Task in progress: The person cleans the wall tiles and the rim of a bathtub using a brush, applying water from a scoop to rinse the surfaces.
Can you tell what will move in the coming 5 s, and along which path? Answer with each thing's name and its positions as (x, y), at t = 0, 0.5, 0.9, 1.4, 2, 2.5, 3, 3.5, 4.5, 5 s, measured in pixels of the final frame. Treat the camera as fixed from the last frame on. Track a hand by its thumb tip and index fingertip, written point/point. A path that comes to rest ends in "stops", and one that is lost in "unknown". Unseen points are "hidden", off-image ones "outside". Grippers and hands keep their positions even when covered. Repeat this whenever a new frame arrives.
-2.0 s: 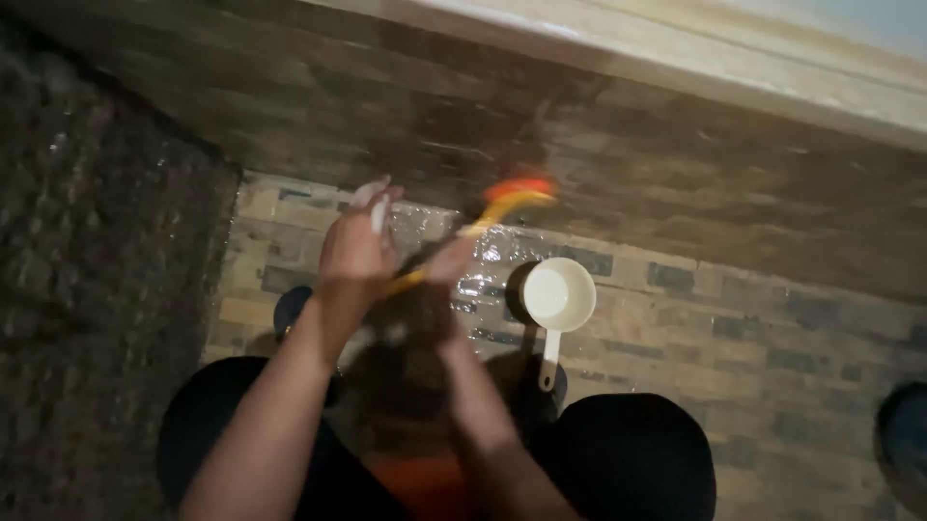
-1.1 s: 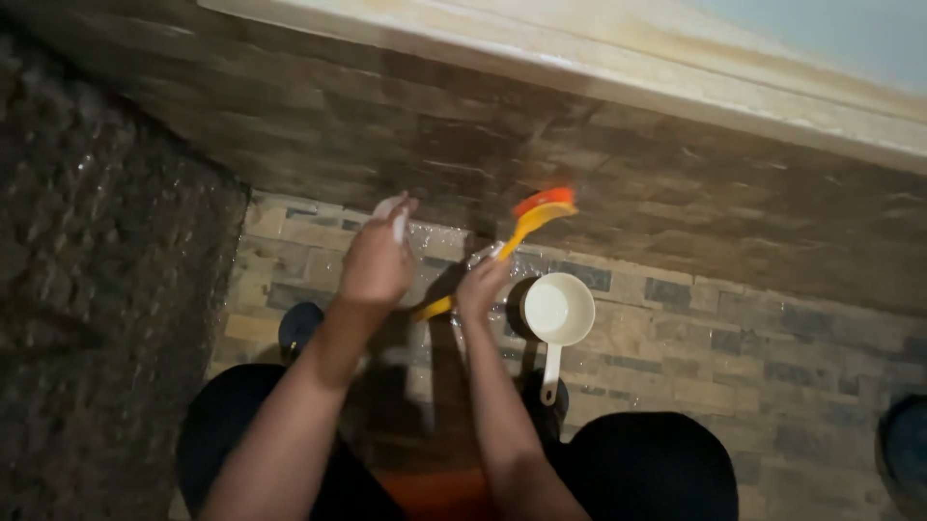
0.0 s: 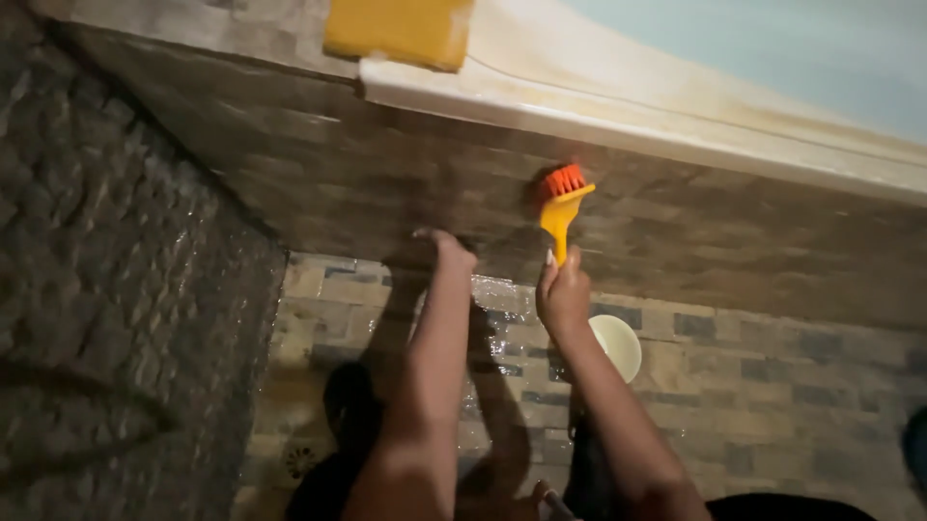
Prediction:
yellow scrub brush with orange bristles: (561, 246) (541, 235) (623, 216) (639, 269) (616, 308) (633, 305) (639, 294) (583, 276) (559, 278) (556, 268)
left hand: (417, 229)/(446, 214) (395, 196)/(413, 199) (532, 189)/(482, 169) (439, 218)/(450, 222) (444, 229)/(481, 229) (502, 232)/(561, 231) (484, 235)/(544, 232) (415, 225)/(456, 222) (429, 230)/(466, 230) (429, 234)/(471, 230)
right hand: (553, 264)/(567, 256) (535, 246)/(549, 246) (607, 237)/(608, 237) (622, 278)/(617, 283) (609, 316)/(614, 306) (628, 306)/(632, 309) (634, 293)/(638, 295) (582, 271)/(589, 283) (560, 275)/(548, 284) (557, 270)/(542, 276)

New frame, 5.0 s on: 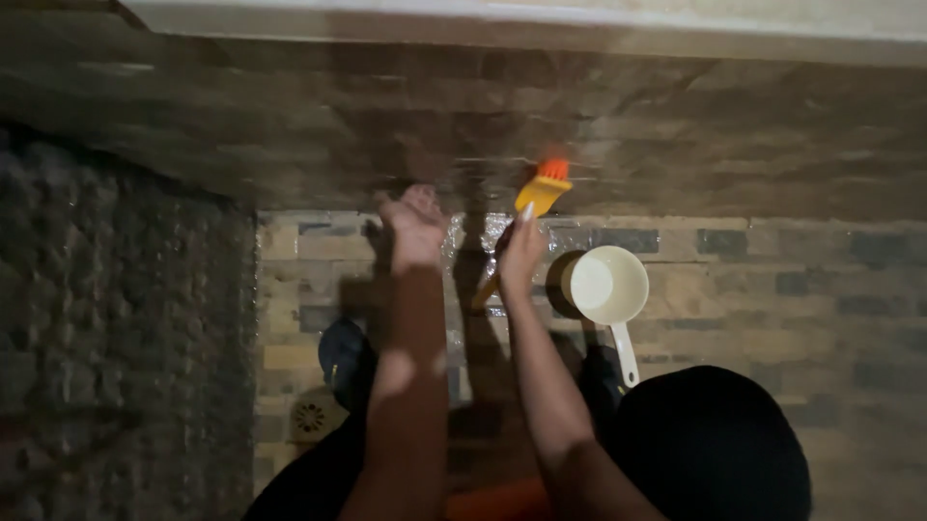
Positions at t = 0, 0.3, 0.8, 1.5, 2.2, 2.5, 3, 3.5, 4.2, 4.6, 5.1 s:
yellow scrub brush with orange bristles: (524, 219) (518, 235) (533, 211) (516, 216) (502, 217) (478, 180) (479, 186) (452, 201) (525, 207) (503, 209) (573, 237)
left hand: (381, 195)/(428, 184) (378, 193)/(424, 185) (374, 202)/(410, 197) (372, 202)/(401, 190) (368, 202)/(394, 186) (351, 207)/(384, 192) (353, 205)/(384, 184) (364, 205)/(374, 188) (333, 215)/(357, 199) (338, 215)/(353, 202) (313, 229)/(339, 208)
right hand: (525, 220)/(510, 229) (524, 222)/(511, 224) (529, 213)/(513, 222) (518, 214)/(505, 223) (500, 203)/(490, 219) (480, 185)/(486, 197) (471, 185)/(493, 201) (451, 200)/(471, 213) (494, 199)/(514, 219) (481, 202)/(492, 213) (531, 212)/(553, 224)

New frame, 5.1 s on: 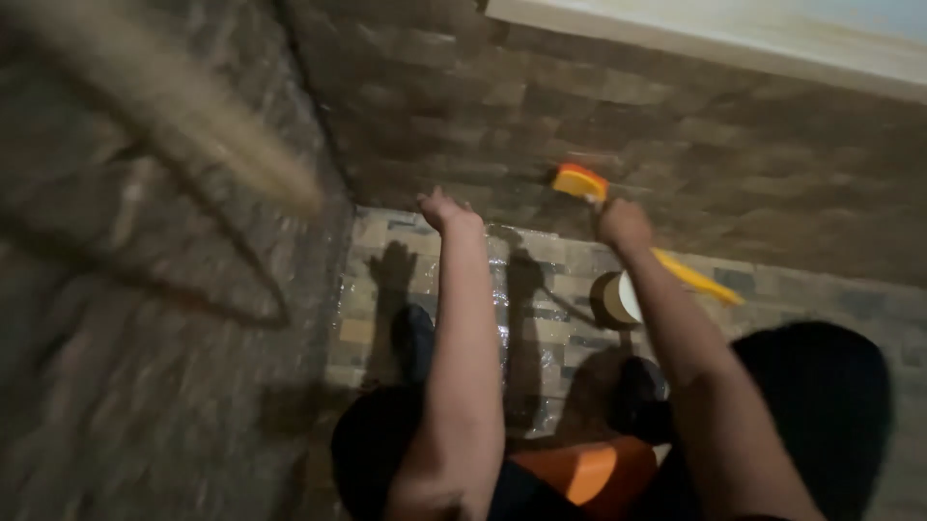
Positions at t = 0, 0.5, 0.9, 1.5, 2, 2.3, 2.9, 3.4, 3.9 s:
yellow scrub brush with orange bristles: (623, 224) (840, 226) (668, 251) (565, 182) (561, 281) (576, 259) (577, 228) (567, 224) (545, 207)
left hand: (421, 196)/(435, 187) (445, 194)/(462, 179) (563, 218)/(552, 226) (544, 155)/(552, 168) (533, 242)/(523, 232) (495, 184)/(497, 193) (476, 180)/(473, 179) (470, 191)/(463, 189) (468, 184)/(453, 178)
right hand: (593, 201)/(605, 215) (734, 188)/(758, 210) (623, 243)/(620, 228) (576, 193)/(572, 183) (560, 291)/(549, 300) (570, 270)/(561, 269) (575, 230)/(558, 241) (563, 232)/(549, 224) (540, 226)/(526, 235)

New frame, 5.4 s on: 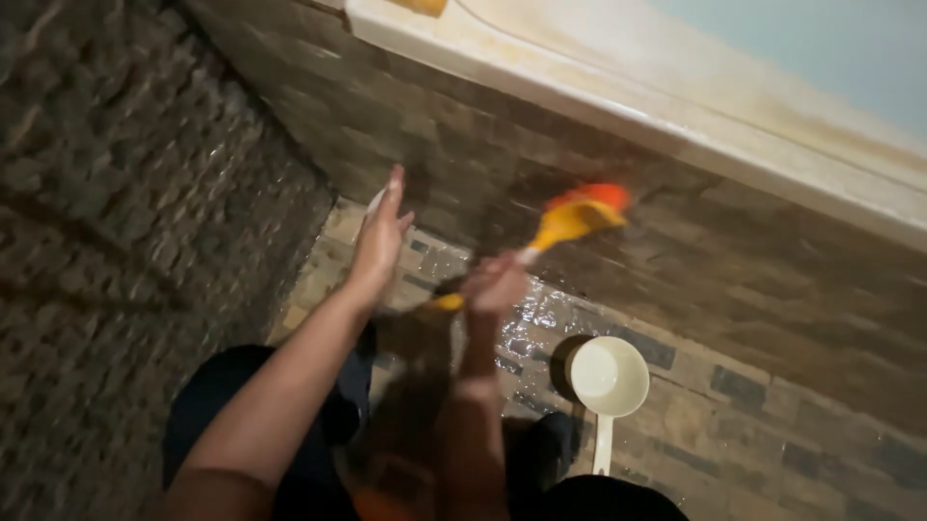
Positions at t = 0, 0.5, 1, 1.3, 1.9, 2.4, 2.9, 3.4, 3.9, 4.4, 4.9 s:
yellow scrub brush with orange bristles: (533, 250) (615, 257) (547, 241) (583, 252) (554, 331) (393, 168) (418, 167) (562, 230) (609, 208) (517, 244) (473, 321)
left hand: (389, 186)/(395, 174) (374, 186)/(382, 167) (365, 186)/(380, 166) (362, 179)/(384, 154) (565, 268)/(565, 274) (484, 128)/(444, 99) (527, 121)/(480, 111) (661, 189)/(610, 175) (645, 186)/(626, 190) (537, 229)/(520, 237) (438, 267)/(472, 274)
right hand: (535, 253)/(506, 264) (589, 256)/(555, 259) (577, 247)/(538, 249) (601, 249)/(557, 258) (543, 363)/(548, 356) (633, 398)/(642, 378) (644, 412)/(649, 388) (655, 397)/(656, 373) (674, 425)/(676, 404) (660, 420)/(664, 399) (486, 375)/(489, 373)

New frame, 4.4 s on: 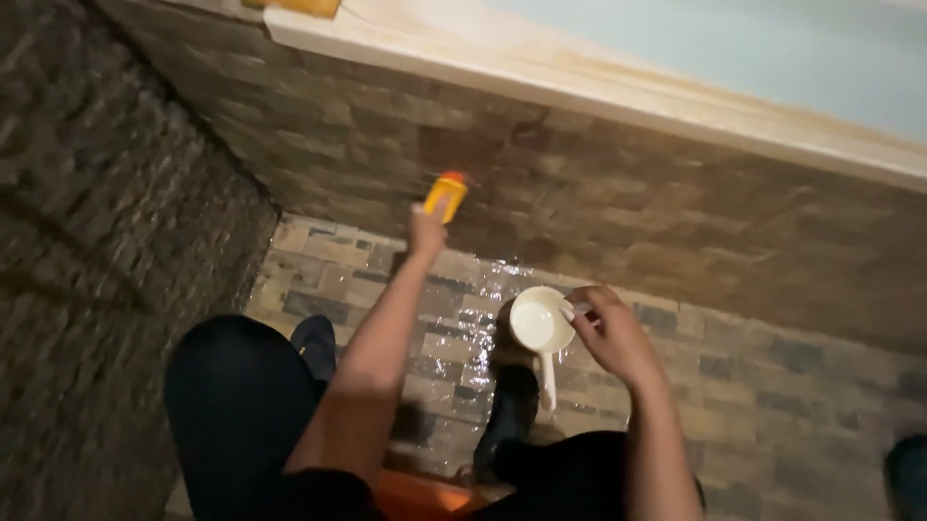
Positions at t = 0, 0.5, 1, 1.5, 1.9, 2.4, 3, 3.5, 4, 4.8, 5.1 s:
yellow scrub brush with orange bristles: (436, 211) (412, 294) (476, 261) (478, 252) (465, 248) (481, 253) (432, 208) (448, 205) (458, 200) (432, 263) (446, 254)
left hand: (449, 192)/(438, 206) (373, 254)/(407, 256) (370, 276)/(398, 264) (361, 269)/(385, 253) (365, 271)/(386, 255) (362, 266)/(381, 248) (392, 247)/(410, 244) (387, 253)/(405, 245) (378, 254)/(396, 244) (353, 255)/(361, 243) (341, 250)/(352, 235)
right hand: (567, 314)/(569, 299) (428, 333)/(432, 333) (485, 290)/(498, 291) (476, 275)/(496, 277) (466, 272)/(487, 276) (473, 273)/(494, 287) (419, 215)/(445, 228) (447, 223)/(456, 224) (449, 213)/(459, 218) (437, 265)/(426, 269) (451, 240)/(440, 236)

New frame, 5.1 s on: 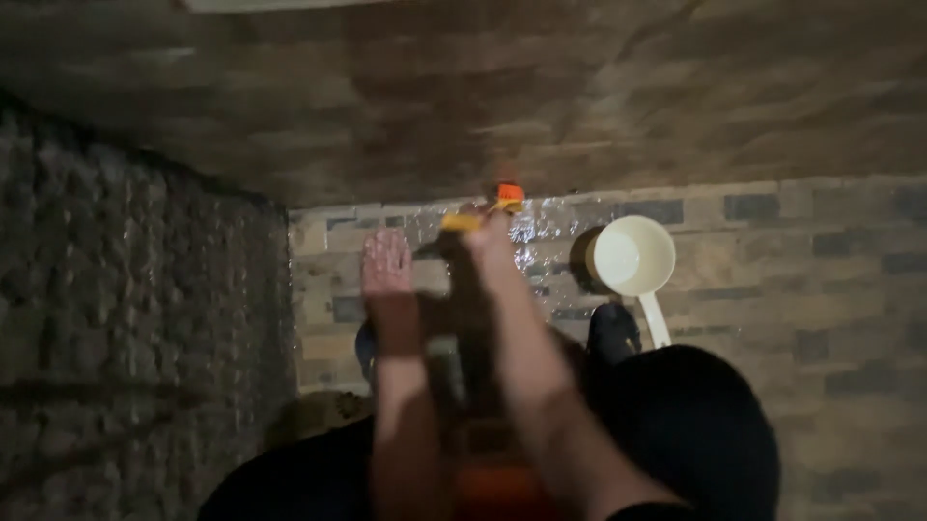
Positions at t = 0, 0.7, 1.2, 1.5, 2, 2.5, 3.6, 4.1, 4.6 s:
yellow scrub brush with orange bristles: (487, 214) (474, 199) (492, 200) (495, 194) (431, 219) (474, 221) (489, 200) (502, 204) (536, 215)
left hand: (367, 257)/(373, 232) (382, 232)/(378, 206) (363, 178)/(372, 144) (380, 176)/(368, 140) (358, 163)/(349, 135) (380, 171)/(371, 141) (418, 162)/(410, 133) (441, 186)/(432, 156) (430, 187)/(420, 157)
right hand: (487, 195)/(473, 196) (472, 187)/(466, 194) (495, 191)/(486, 195) (489, 184)/(481, 183) (482, 201)/(466, 204) (487, 209)/(468, 213) (495, 207)/(477, 216) (516, 202)/(501, 205) (535, 207)/(521, 213)

